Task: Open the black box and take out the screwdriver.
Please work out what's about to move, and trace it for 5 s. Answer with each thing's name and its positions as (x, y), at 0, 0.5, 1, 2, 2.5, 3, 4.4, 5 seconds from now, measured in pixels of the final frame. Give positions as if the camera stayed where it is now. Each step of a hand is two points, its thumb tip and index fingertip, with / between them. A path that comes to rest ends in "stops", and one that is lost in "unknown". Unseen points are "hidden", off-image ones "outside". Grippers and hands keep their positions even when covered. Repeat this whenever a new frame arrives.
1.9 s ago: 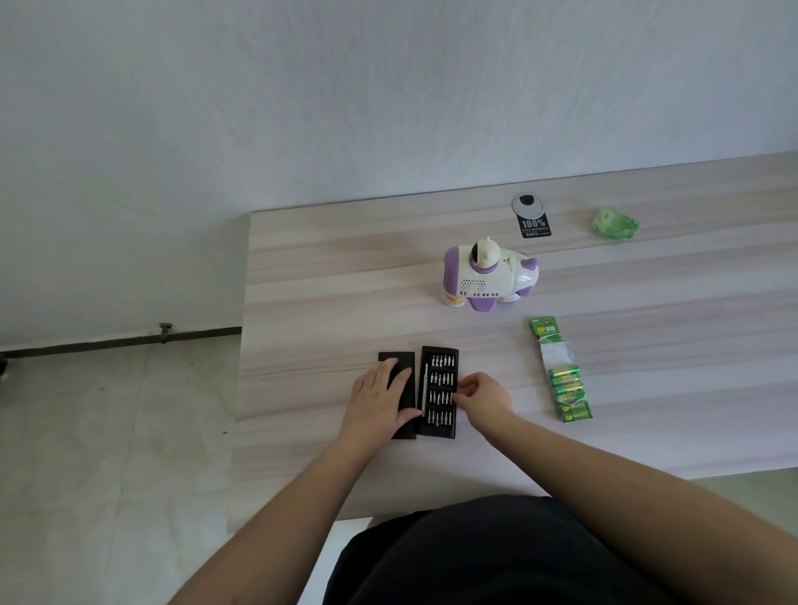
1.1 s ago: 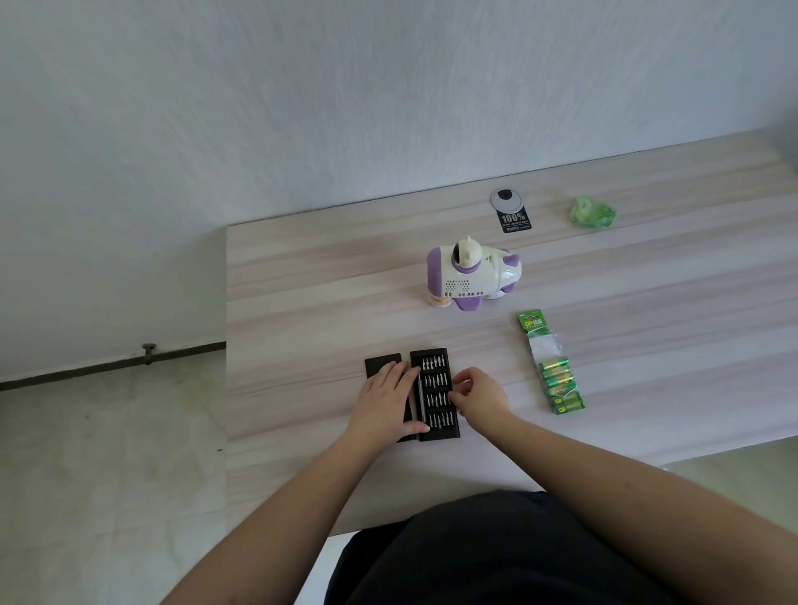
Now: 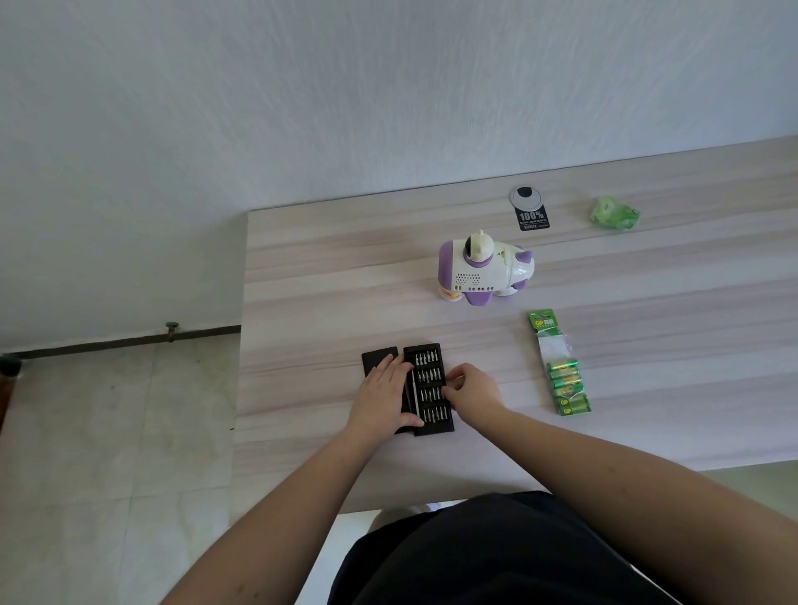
silver screwdriver handle: (415, 389) (416, 390) (416, 390) (417, 393) (418, 393) (418, 394) (402, 398) (389, 397)
left hand: (423, 418)/(407, 359) (424, 417)/(409, 362) (424, 418)/(407, 364) (425, 421)/(409, 370) (425, 422)/(411, 371) (425, 423)/(412, 371) (402, 392)/(395, 374) (385, 382)/(393, 386)
right hand: (445, 388)/(448, 379) (440, 388)/(432, 367) (434, 380)/(431, 368) (427, 374)/(430, 370) (427, 378)/(431, 375) (427, 380)/(432, 379) (435, 375)/(438, 378) (423, 390)/(426, 393)

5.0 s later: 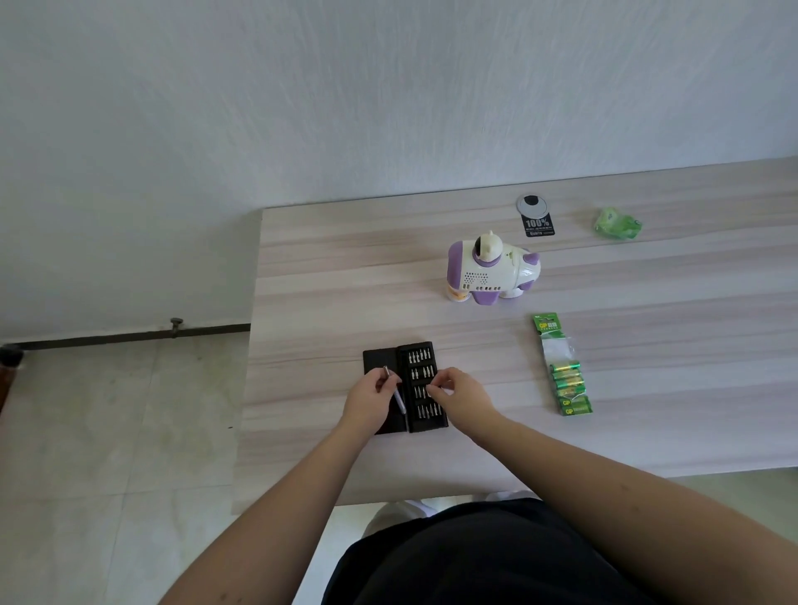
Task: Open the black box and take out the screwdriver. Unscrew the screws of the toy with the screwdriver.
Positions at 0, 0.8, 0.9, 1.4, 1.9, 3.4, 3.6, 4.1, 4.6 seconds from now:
silver screwdriver handle: (395, 392) (407, 337) (411, 326) (404, 316) (440, 292) (705, 143) (727, 151) (679, 205) (598, 213)
small screwdriver bit: (428, 388) (430, 317) (432, 306) (431, 298) (479, 278) (774, 113) (784, 122) (683, 147) (577, 188)
left hand: (392, 377)/(399, 381) (419, 335)/(425, 326) (423, 327)/(430, 316) (422, 319)/(430, 305) (461, 297)/(474, 273) (723, 137)/(725, 149) (730, 150)/(766, 143) (681, 172)/(699, 169) (592, 198)/(589, 201)
right hand: (429, 385)/(432, 388) (441, 313)/(438, 313) (439, 304)/(435, 304) (439, 295)/(434, 295) (487, 273)/(484, 275) (774, 102)/(785, 108) (778, 120)/(797, 119) (690, 186)/(643, 197) (600, 214)/(592, 217)

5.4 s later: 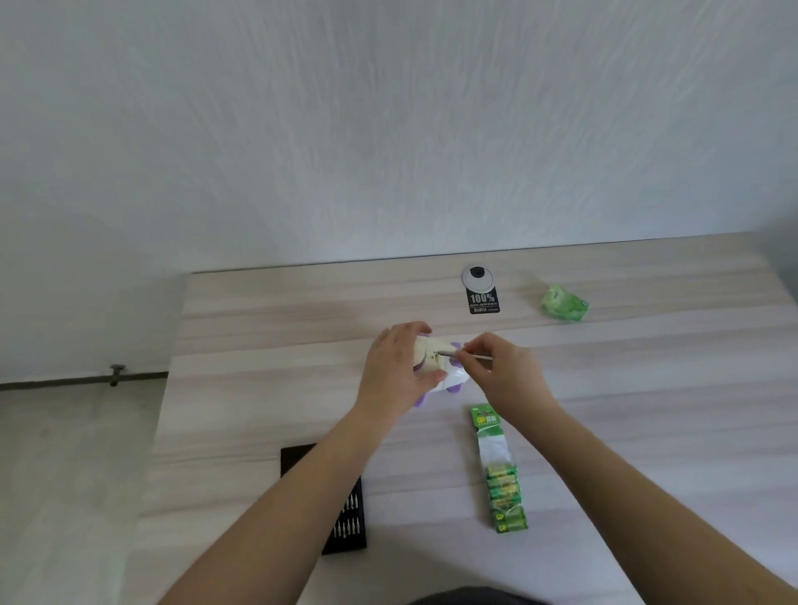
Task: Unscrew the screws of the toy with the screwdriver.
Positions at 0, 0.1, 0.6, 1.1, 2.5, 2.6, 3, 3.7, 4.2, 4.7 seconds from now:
silver screwdriver handle: (473, 355) (470, 355) (466, 357) hidden (438, 352) stops
right hand: (459, 352)/(466, 357) (458, 349)/(463, 356) (456, 353)/(459, 358) (431, 337)/(439, 329) (448, 332)/(461, 344) (453, 334)/(454, 345) (455, 337)/(448, 339) (442, 345)/(434, 332) (441, 334)/(450, 342) (453, 334)/(461, 346)

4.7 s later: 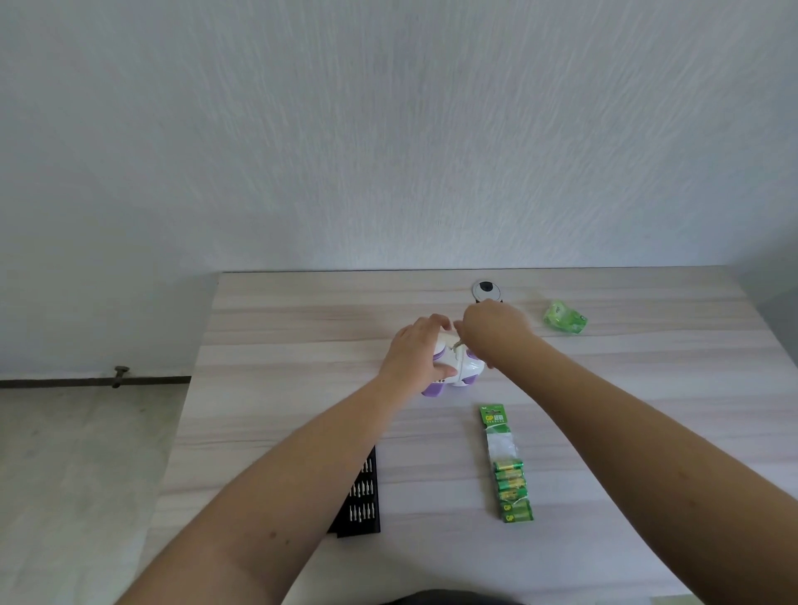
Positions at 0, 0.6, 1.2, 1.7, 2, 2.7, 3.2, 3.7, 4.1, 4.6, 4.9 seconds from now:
silver screwdriver handle: (461, 342) (459, 341) (463, 339) (478, 345) (514, 359) (491, 379) (494, 397) (484, 426) (451, 488) (430, 495) (419, 482)
small screwdriver bit: hidden hidden hidden (458, 351) (477, 356) (465, 362) (466, 380) (455, 408) (424, 458) (426, 459) (420, 448)
left hand: (453, 372)/(446, 329) (453, 370)/(447, 329) (453, 370)/(447, 330) (451, 371)/(446, 331) (446, 370)/(451, 331) (456, 380)/(458, 360) (459, 381)/(469, 379) (447, 402)/(455, 404) (413, 441)/(422, 451) (397, 465)/(390, 467) (399, 463)/(392, 462)
right hand: (473, 328)/(480, 338) (474, 334)/(459, 330) (478, 332)/(462, 327) (481, 341)/(474, 338) (508, 358)/(507, 357) (497, 386)/(489, 378) (503, 402)/(493, 395) (490, 424)/(482, 423) (438, 470)/(437, 482) (425, 486)/(430, 487) (416, 475)/(423, 468)

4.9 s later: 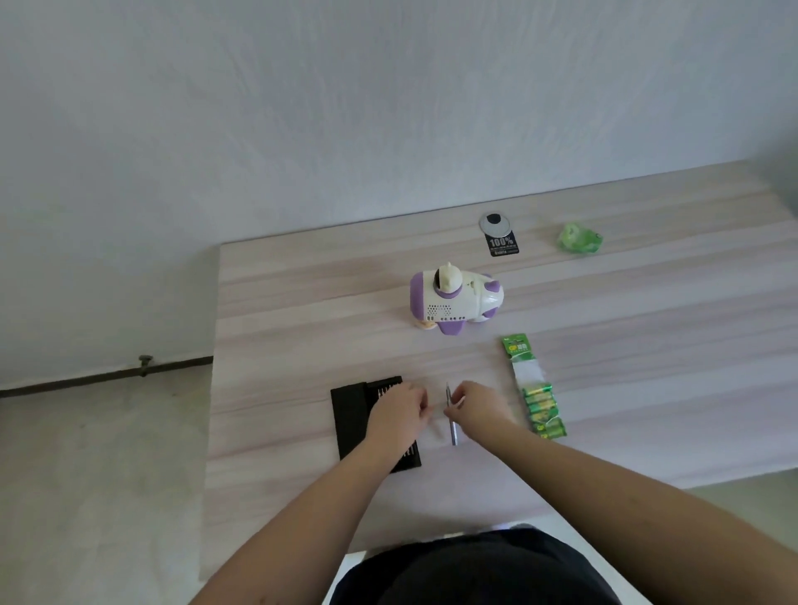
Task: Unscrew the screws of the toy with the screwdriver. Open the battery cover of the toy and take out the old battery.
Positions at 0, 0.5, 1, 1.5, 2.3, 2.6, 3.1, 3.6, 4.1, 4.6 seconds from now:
left hand: (429, 402)/(422, 402) (429, 404)/(421, 408) (432, 406)/(421, 408) (406, 373)/(406, 380) (472, 313)/(442, 251) (466, 310)/(446, 265) (465, 312)/(443, 267) (467, 315)/(443, 272) (468, 315)/(445, 273) (464, 314)/(450, 275)
right hand: (448, 410)/(454, 403) (448, 413)/(457, 409) (465, 419)/(475, 420) (488, 392)/(487, 398) (485, 279)/(490, 257) (477, 276)/(477, 266) (471, 278)/(475, 272) (470, 280)/(477, 284) (475, 288)/(468, 286) (475, 298)/(479, 277)

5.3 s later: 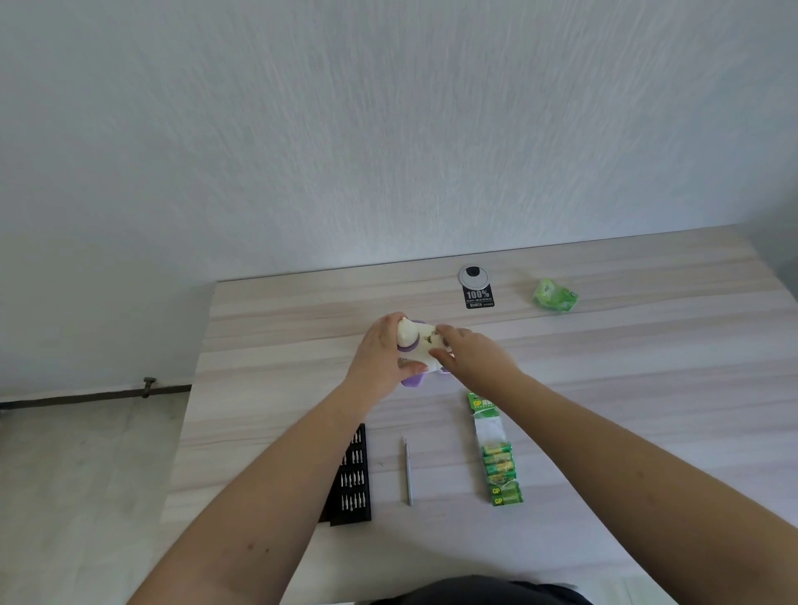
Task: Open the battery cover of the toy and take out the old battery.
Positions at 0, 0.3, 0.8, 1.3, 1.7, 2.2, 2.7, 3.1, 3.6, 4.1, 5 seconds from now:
white and purple toy: (416, 347) (419, 346) (421, 347) (420, 349) (420, 348) (420, 348) (419, 347) (420, 347) (420, 348) (410, 362) (360, 357)
white and purple battery cover: (443, 342) (445, 345) (452, 418) (435, 429) (439, 427) (540, 410) (547, 408) (547, 414) (542, 417) stops
left hand: (423, 369)/(405, 323) (423, 369)/(405, 325) (424, 371)/(402, 322) (422, 369)/(398, 320) (420, 368)/(400, 319) (422, 370)/(400, 321) (422, 368)/(401, 322) (422, 369)/(402, 322) (412, 379)/(408, 335) (402, 396)/(389, 338) (347, 394)/(333, 314)
right hand: (433, 348)/(440, 330) (456, 331)/(458, 340) (473, 363)/(475, 356) (448, 471)/(441, 436) (452, 442)/(434, 429) (527, 408)/(534, 386) (546, 413)/(553, 399) (550, 411)/(550, 405) (504, 372)/(496, 362) (450, 354)/(439, 345) (427, 351)/(402, 360)

